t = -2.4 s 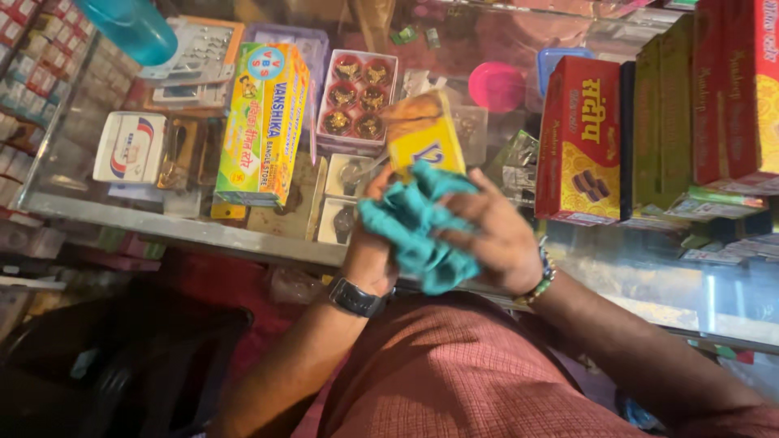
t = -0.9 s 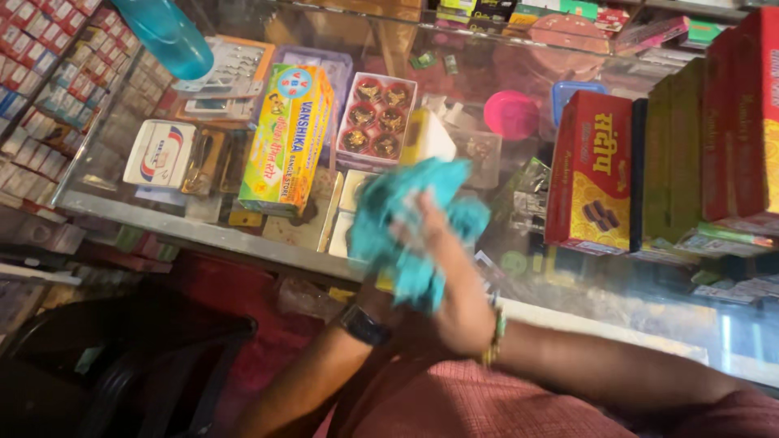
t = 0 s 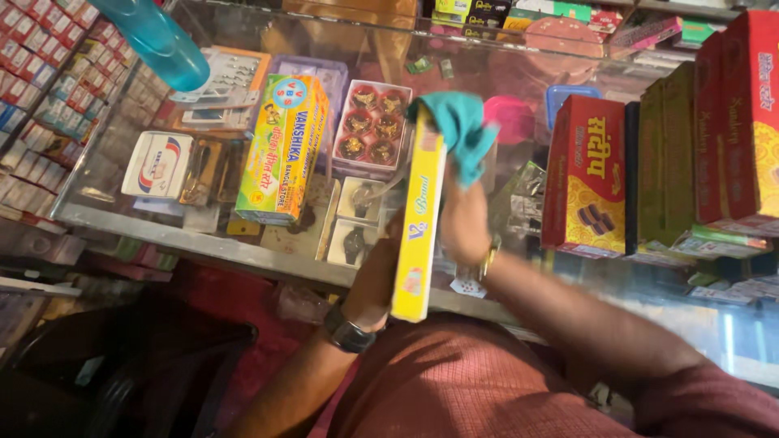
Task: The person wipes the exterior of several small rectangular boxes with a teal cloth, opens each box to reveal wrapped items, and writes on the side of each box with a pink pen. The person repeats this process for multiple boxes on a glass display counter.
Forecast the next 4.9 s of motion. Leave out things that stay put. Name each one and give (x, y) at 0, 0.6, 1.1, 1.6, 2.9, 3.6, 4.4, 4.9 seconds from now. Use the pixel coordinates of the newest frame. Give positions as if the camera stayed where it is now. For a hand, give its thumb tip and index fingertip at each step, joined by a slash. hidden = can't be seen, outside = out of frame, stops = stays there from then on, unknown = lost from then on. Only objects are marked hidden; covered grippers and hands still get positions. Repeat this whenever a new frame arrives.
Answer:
teal cloth: (460, 131) (405, 183) (360, 172) stops
yellow V2 Brand box: (417, 217) (360, 157) (457, 184) (452, 177) (412, 258) (377, 238) (399, 223) (400, 224)
pink pen: (331, 146) hidden hidden hidden hidden hidden (574, 253) (575, 252)
left hand: (402, 231)/(432, 237) (322, 191)/(354, 185) (471, 245)/(427, 168) (411, 205)/(430, 201) (420, 292)/(433, 270) (382, 268)/(368, 267) (427, 251)/(422, 245) (431, 254)/(424, 245)
right hand: (452, 175)/(446, 162) (418, 190)/(412, 172) (496, 192)/(441, 183) (516, 181)/(463, 174) (438, 183)/(419, 214) (389, 59)/(390, 73) (447, 237)/(463, 224) (447, 245)/(461, 231)

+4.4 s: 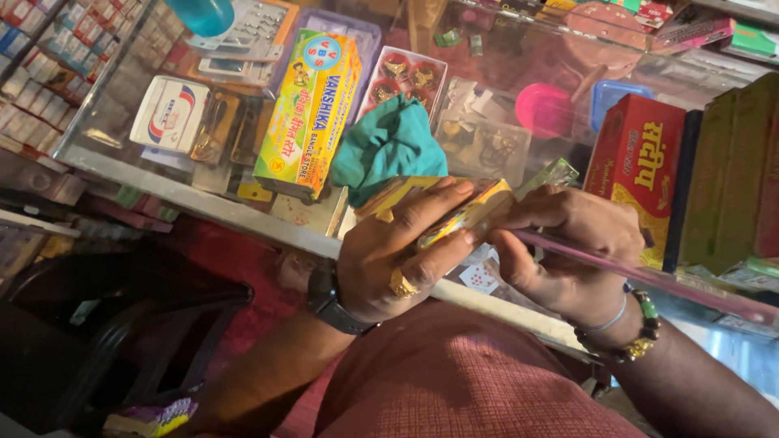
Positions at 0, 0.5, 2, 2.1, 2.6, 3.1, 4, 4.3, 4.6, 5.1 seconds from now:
yellow V2 Brand box: (441, 209) (438, 212) (443, 207) (447, 207) (449, 207) (450, 207) (624, 174) (665, 170) (645, 170) (667, 172)
pink pen: (633, 270) (634, 270) (645, 254) (645, 255) (648, 251) (650, 265) (675, 291) (655, 391) (664, 335) (515, 184)
left hand: (464, 244)/(467, 239) (467, 247)/(468, 239) (461, 238)/(470, 233) (461, 240)/(470, 232) (463, 237)/(471, 232) (464, 243)/(472, 237) (562, 258)/(598, 264) (583, 256)/(642, 196) (600, 213)/(587, 162) (399, 180)/(395, 148)
right hand: (490, 232)/(511, 221) (489, 241)/(507, 227) (502, 215)/(525, 209) (506, 214)/(529, 208) (512, 210)/(536, 207) (511, 215)/(536, 213) (643, 239)/(671, 216) (642, 314)/(682, 293) (606, 310)/(573, 282) (509, 190)/(481, 211)

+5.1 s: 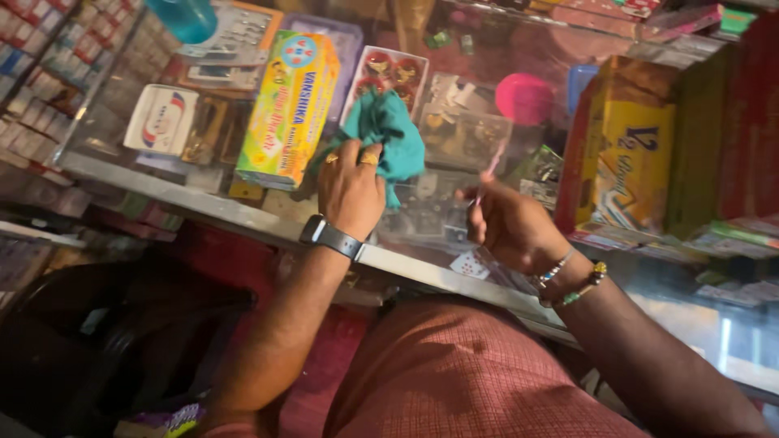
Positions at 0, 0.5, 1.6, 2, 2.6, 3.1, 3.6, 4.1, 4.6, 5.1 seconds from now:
teal cloth: (382, 134) (483, 186) (431, 200) (363, 173) (450, 99) (456, 116) (472, 119) (432, 204) (457, 94) (394, 147)
yellow-green Vanshika bangle box: (286, 107) (286, 107) (385, 161) (395, 135) (380, 171) (392, 179) (419, 178) (412, 131) (408, 186) (374, 143)
pink pen: (493, 168) (503, 118) (509, 116) stops
left hand: (381, 171)/(375, 140) (454, 249)/(451, 210) (349, 202)/(353, 189) (376, 219)/(360, 194) (374, 219)/(353, 177) (380, 197)/(373, 158) (398, 194)/(391, 152) (392, 166)/(406, 143) (399, 201)/(419, 190) (364, 183)/(391, 170)
right hand: (486, 173)/(460, 196) (480, 194)/(473, 173) (418, 180)/(412, 188) (365, 196)/(353, 158) (405, 110)/(406, 67) (413, 122)/(422, 85) (475, 101)/(448, 107) (435, 194)/(423, 182) (446, 100)/(436, 95) (387, 168)/(395, 142)

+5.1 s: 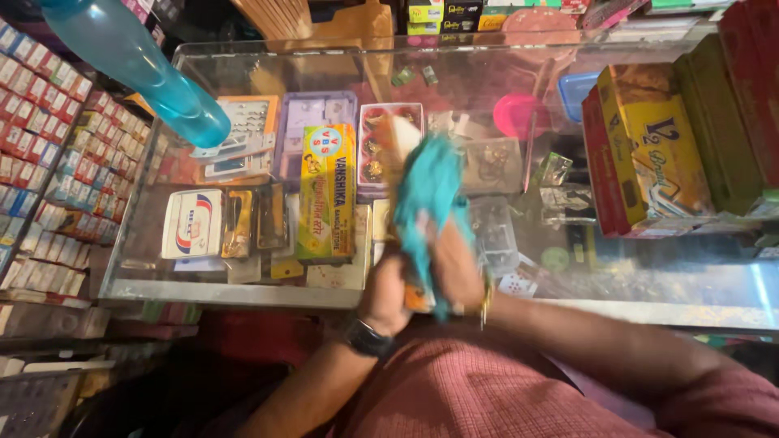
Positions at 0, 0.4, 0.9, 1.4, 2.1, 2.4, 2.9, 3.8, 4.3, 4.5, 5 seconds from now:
teal cloth: (430, 201) (447, 153) (443, 197) (414, 222) (402, 229) (424, 147) (410, 233) (438, 244) stops
yellow-green Vanshika bangle box: (405, 201) (417, 211) (401, 199) (392, 150) (383, 167) (412, 219) (358, 158) (435, 178) (444, 161) (450, 155) (442, 150)
left hand: (406, 239)/(422, 218) (413, 230)/(431, 212) (409, 229)/(428, 213) (410, 228)/(420, 201) (397, 214)/(411, 197) (402, 223)/(422, 216) (363, 186)/(355, 151) (402, 178)/(412, 153) (469, 216)/(442, 171) (450, 204)/(439, 140) (431, 187)/(447, 153)
right hand: (423, 220)/(420, 192) (429, 191)/(426, 147) (433, 243)/(426, 207) (404, 284)/(401, 219) (424, 273)/(417, 220) (422, 195)/(415, 166) (409, 243)/(416, 217) (478, 171)/(429, 177) (456, 164)/(422, 168) (457, 141)/(435, 146) (516, 165)/(545, 125)

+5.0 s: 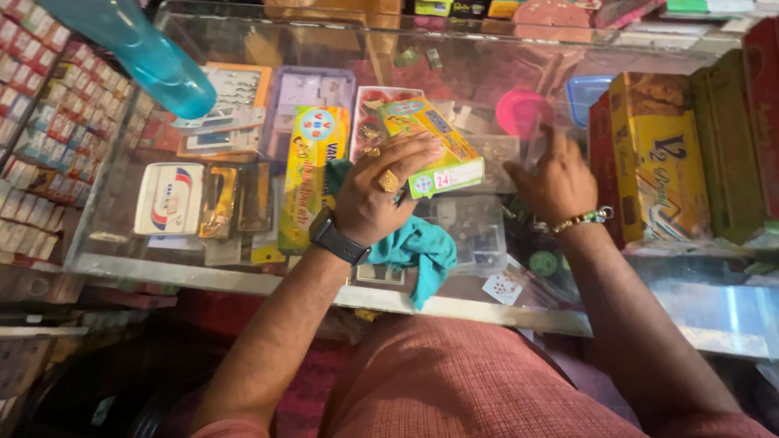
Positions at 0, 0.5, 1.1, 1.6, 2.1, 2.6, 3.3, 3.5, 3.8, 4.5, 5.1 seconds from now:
yellow-green Vanshika bangle box: (432, 146) (436, 145) (433, 139) (446, 148) (444, 142) (438, 142) (440, 140) (440, 140) (441, 140) (441, 142) (649, 145)
pink pen: (533, 140) (509, 173) (572, 161) (572, 194) (582, 194) (579, 186) (589, 185) (596, 186) (592, 188) (602, 196) (717, 311)
left hand: (418, 184)/(437, 150) (435, 170)/(448, 163) (433, 166)/(451, 159) (452, 169)/(476, 158) (456, 170)/(476, 152) (447, 170)/(474, 153) (446, 171)/(473, 153) (443, 172)/(474, 155) (443, 172)/(475, 155) (444, 172)/(473, 160) (640, 242)/(650, 236)
right hand: (511, 166)/(545, 127) (477, 190)/(488, 166) (547, 167)/(565, 169) (529, 177)/(528, 153) (497, 160)/(507, 155) (490, 160)/(502, 154) (498, 149)/(514, 144) (502, 147)/(516, 147) (502, 151)/(517, 150) (554, 128)/(559, 117) (713, 250)/(723, 233)

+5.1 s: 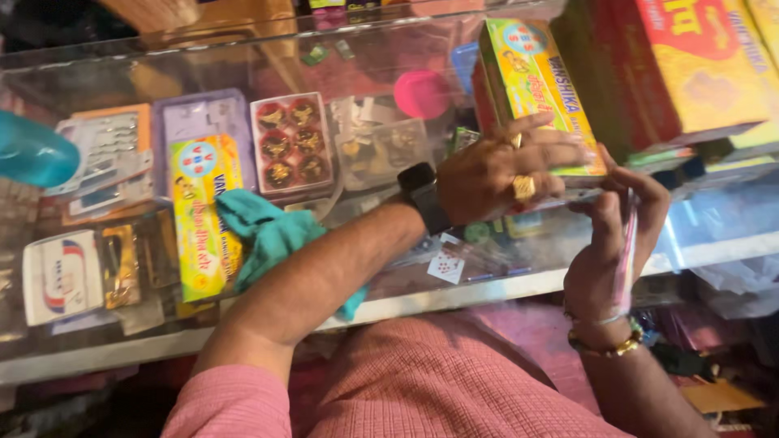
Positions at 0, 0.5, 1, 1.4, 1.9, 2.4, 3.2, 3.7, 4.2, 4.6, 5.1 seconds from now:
teal cloth: (275, 237) (275, 237) (353, 268) (313, 222) (179, 155) (219, 155) (297, 259) (277, 265) (304, 166) (335, 205) (253, 260)
yellow-green Vanshika bangle box: (542, 103) (560, 102) stops
yellow-green Vanshika bangle box: (207, 219) (207, 219) (207, 219) (207, 219) (197, 256) (205, 242) (262, 200) (295, 196) (290, 242) (287, 205) (276, 217)
pink pen: (626, 253) (450, 191) (422, 179) stops
left hand: (553, 201)/(559, 193) (379, 177)/(394, 160) (356, 285)/(340, 240) (273, 287)/(163, 272) (251, 286)/(143, 282) (255, 282)/(176, 262) (283, 276)/(297, 241) (271, 286)/(307, 263) (255, 305)/(312, 279) (253, 277)/(308, 262) (304, 290)/(259, 259)
right hand: (612, 195)/(620, 175) (452, 236)/(453, 257) (443, 236)/(463, 183) (331, 187)/(305, 173) (180, 190)/(157, 153) (244, 212)/(225, 169) (310, 282)/(307, 221) (283, 264)/(260, 210) (290, 157)/(295, 95) (327, 177)/(323, 163) (287, 289)/(258, 252)

